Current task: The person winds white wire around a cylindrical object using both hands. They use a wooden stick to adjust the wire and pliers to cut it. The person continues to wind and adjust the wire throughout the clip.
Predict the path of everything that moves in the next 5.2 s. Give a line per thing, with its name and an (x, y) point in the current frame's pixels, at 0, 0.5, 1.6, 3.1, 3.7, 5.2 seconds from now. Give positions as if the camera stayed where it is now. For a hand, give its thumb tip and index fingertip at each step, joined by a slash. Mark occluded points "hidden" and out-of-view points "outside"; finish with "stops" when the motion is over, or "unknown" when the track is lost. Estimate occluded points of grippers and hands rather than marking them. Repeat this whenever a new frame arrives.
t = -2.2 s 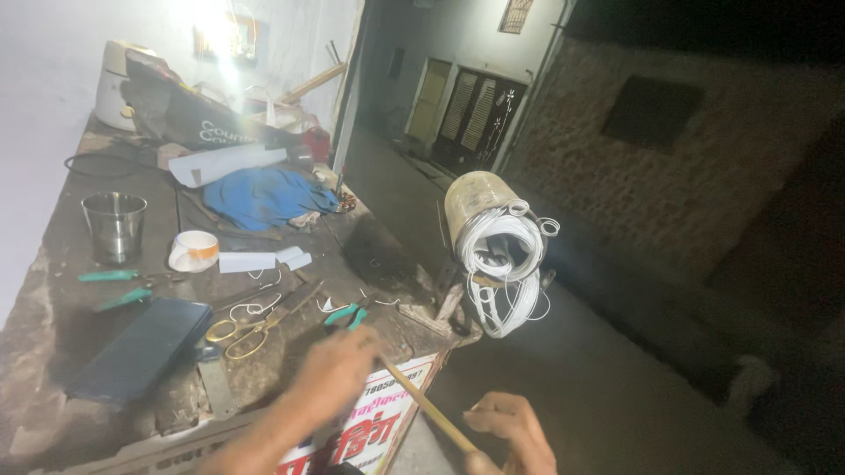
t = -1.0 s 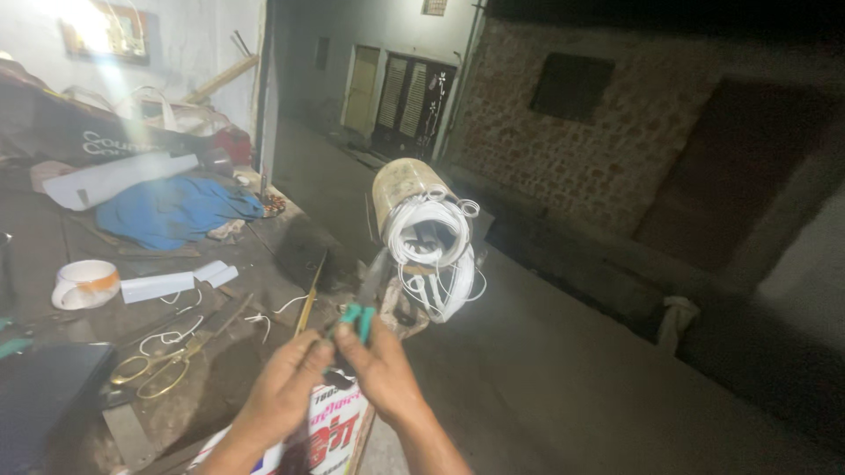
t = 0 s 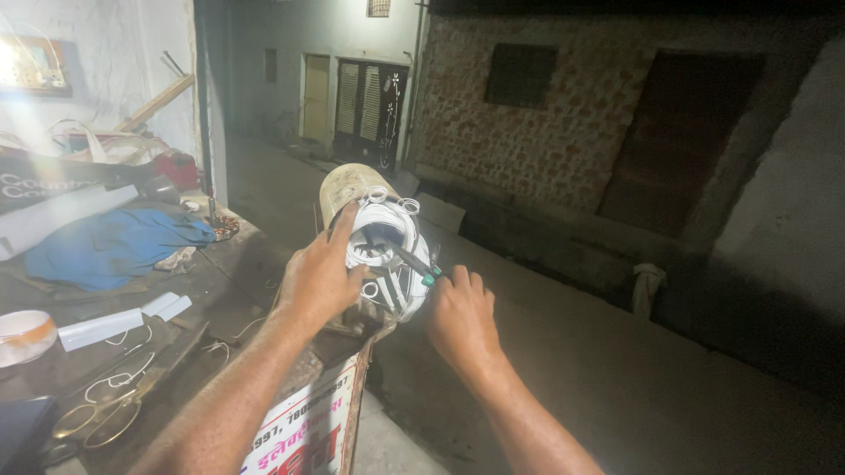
teal-handled pliers: (425, 270) (437, 257) (416, 250) (431, 259) (420, 255) (375, 375)
left hand: (363, 269)/(347, 199) (388, 272)/(373, 209) (383, 268)/(396, 194) (390, 266)/(388, 193) (380, 270)/(386, 194) (369, 262)/(375, 193)
right hand: (442, 304)/(442, 296) (452, 284)/(454, 271) (437, 268)/(439, 258) (450, 278)/(454, 271) (442, 272)/(446, 266) (372, 391)/(375, 392)

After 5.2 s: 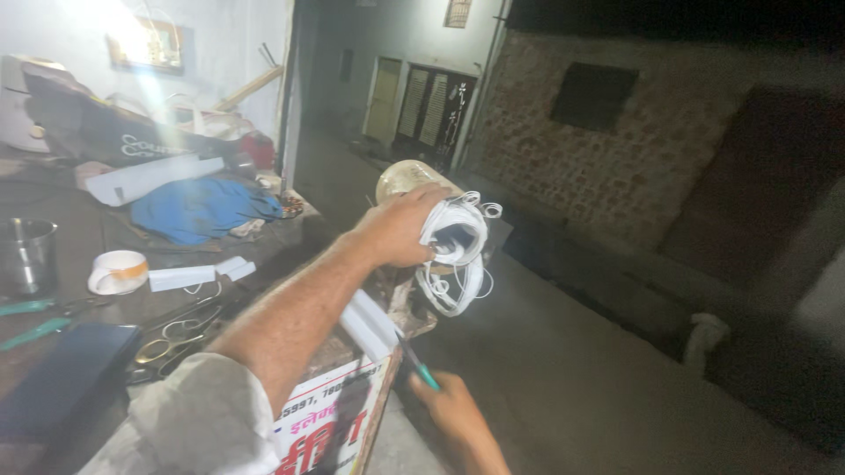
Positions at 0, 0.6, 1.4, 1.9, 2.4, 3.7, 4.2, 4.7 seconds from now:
teal-handled pliers: (417, 365) (395, 382) (447, 259) hidden hidden hidden hidden hidden
curled white insulation paper: (368, 323) (372, 319) (379, 308) stops
left hand: (434, 255)/(450, 191) (444, 251)/(446, 196) (418, 239)/(437, 189) (414, 257)/(437, 185) (416, 263)/(436, 188) (422, 251)/(435, 183) (424, 256)/(432, 187) (421, 242)/(432, 186)
right hand: (414, 380)/(415, 382) (394, 399)/(398, 403) (460, 283)/(467, 268) (462, 268)/(468, 255) (467, 258)/(470, 251) (468, 263)/(472, 255) (473, 265)/(476, 258) (478, 261)/(480, 253)

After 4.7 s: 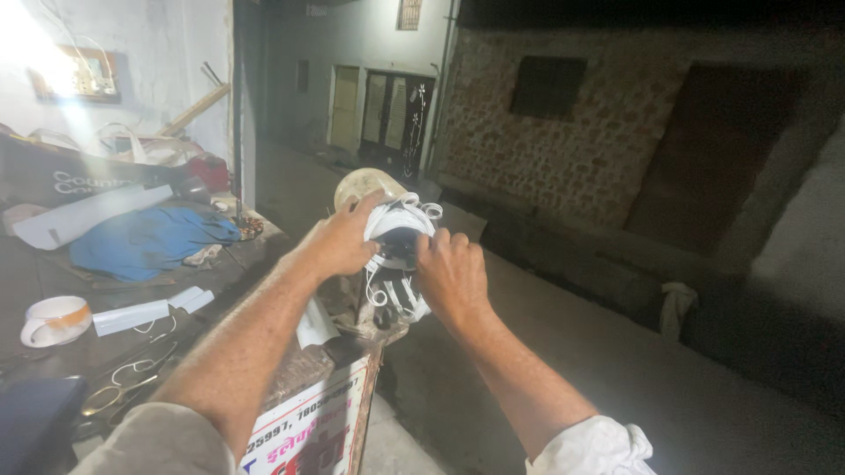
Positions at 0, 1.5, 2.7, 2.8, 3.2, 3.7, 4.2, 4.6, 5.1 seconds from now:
teal-handled pliers: hidden hidden hidden hidden hidden (407, 303) (412, 276) (403, 265) (402, 267)
left hand: (374, 249)/(378, 191) (375, 252)/(364, 198) (388, 264)/(395, 202) (385, 266)/(394, 201) (376, 248)/(393, 196) (355, 246)/(373, 189) (363, 262)/(374, 188) (367, 266)/(371, 190) (361, 268)/(372, 192)
right hand: (432, 262)/(433, 253) (432, 262)/(434, 257) (432, 263)/(432, 255) (438, 264)/(438, 258) (446, 260)/(447, 250) (412, 314)/(438, 293) (416, 292)/(439, 294) (405, 283)/(429, 283) (400, 281)/(424, 283)

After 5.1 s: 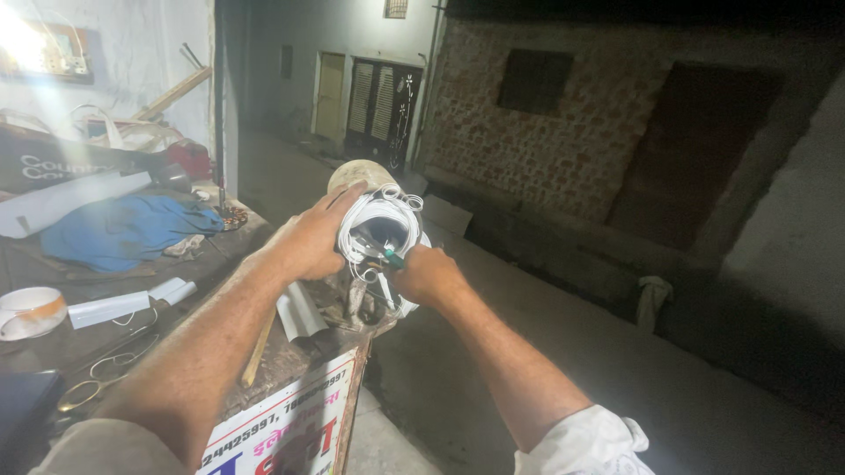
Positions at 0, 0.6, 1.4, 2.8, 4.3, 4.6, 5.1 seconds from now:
teal-handled pliers: (391, 257) (384, 255) (386, 257) (394, 258) (437, 270) (391, 267) (385, 268)
left hand: (349, 257)/(362, 181) (355, 270)/(360, 181) (366, 263)/(364, 186) (367, 246)/(366, 183) (350, 236)/(348, 184) (360, 227)/(356, 179) (360, 228)/(358, 184)
right hand: (388, 271)/(413, 273) (376, 271)/(400, 279) (386, 260)/(406, 276) (394, 279)/(412, 269) (444, 295)/(451, 287) (396, 294)/(412, 290) (387, 292)/(407, 289)

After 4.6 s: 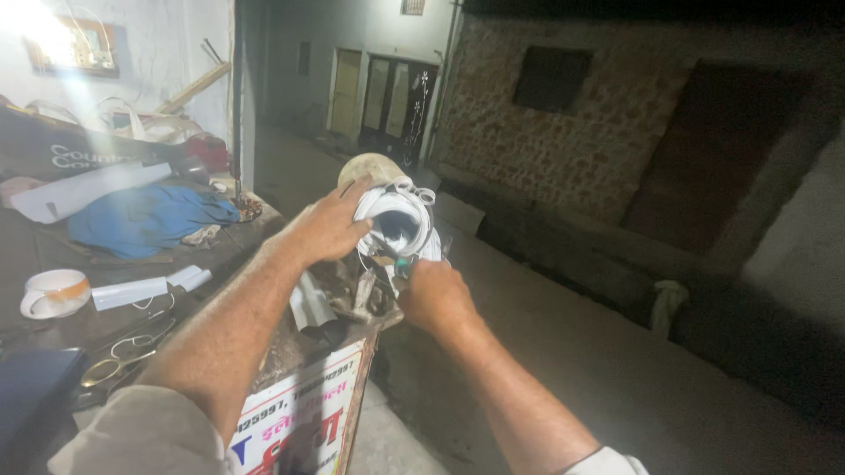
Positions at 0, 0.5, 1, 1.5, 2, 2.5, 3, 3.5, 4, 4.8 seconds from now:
teal-handled pliers: (399, 264) (393, 265) (387, 261) (388, 256) (389, 254) (390, 257) (396, 261) (405, 257) (408, 270) (419, 408)
left hand: (369, 224)/(366, 177) (369, 225)/(368, 182) (375, 224)/(368, 180) (374, 224)/(366, 181) (373, 261)/(367, 180) (358, 240)/(363, 189) (379, 261)/(358, 190) (377, 242)/(353, 188) (377, 241)/(353, 188) (363, 251)/(348, 204)
right hand: (402, 290)/(418, 287) (394, 288)/(413, 286) (389, 292)/(407, 288) (392, 278)/(409, 277) (385, 275)/(408, 275) (404, 279)/(410, 273) (403, 279)/(419, 273) (403, 278)/(419, 276) (405, 287)/(427, 286) (422, 429)/(438, 424)

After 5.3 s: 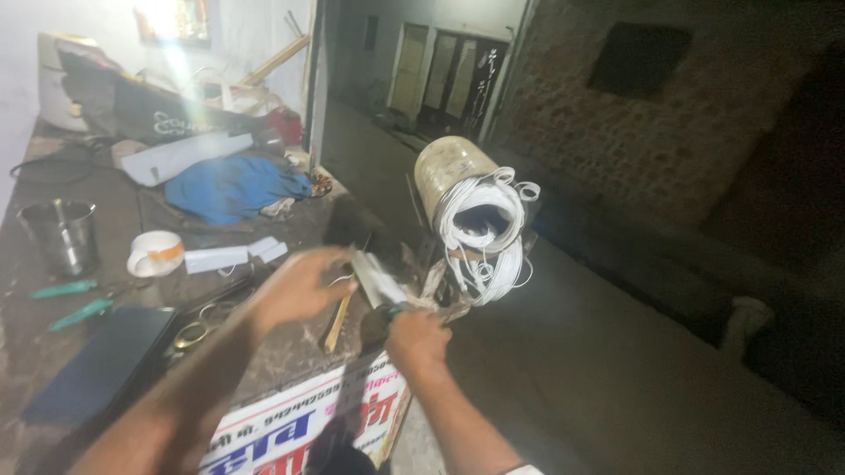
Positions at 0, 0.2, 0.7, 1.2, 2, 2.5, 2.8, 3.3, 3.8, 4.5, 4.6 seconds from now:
teal-handled pliers: (393, 311) (393, 316) (379, 315) (365, 315) stops
long white insulation paper strip: (388, 285) (355, 280) (333, 259) stops
left hand: (352, 286)/(352, 257) (353, 293)/(350, 264) (426, 260)/(429, 244) (456, 240)/(432, 185) (455, 216)/(423, 187) (458, 219)/(421, 182) (460, 219)/(421, 183) (409, 299)/(388, 261) (181, 293)/(176, 293) (205, 278)/(198, 273) (211, 268)/(207, 261)
right hand: (399, 330)/(406, 327) (394, 341)/(404, 327) (396, 324)/(403, 317) (504, 254)/(491, 228) (497, 261)/(489, 228) (493, 259)/(489, 227) (501, 251)/(492, 225) (496, 259)/(476, 221) (462, 404)/(452, 374) (452, 451)/(451, 424) (458, 449)/(457, 422)

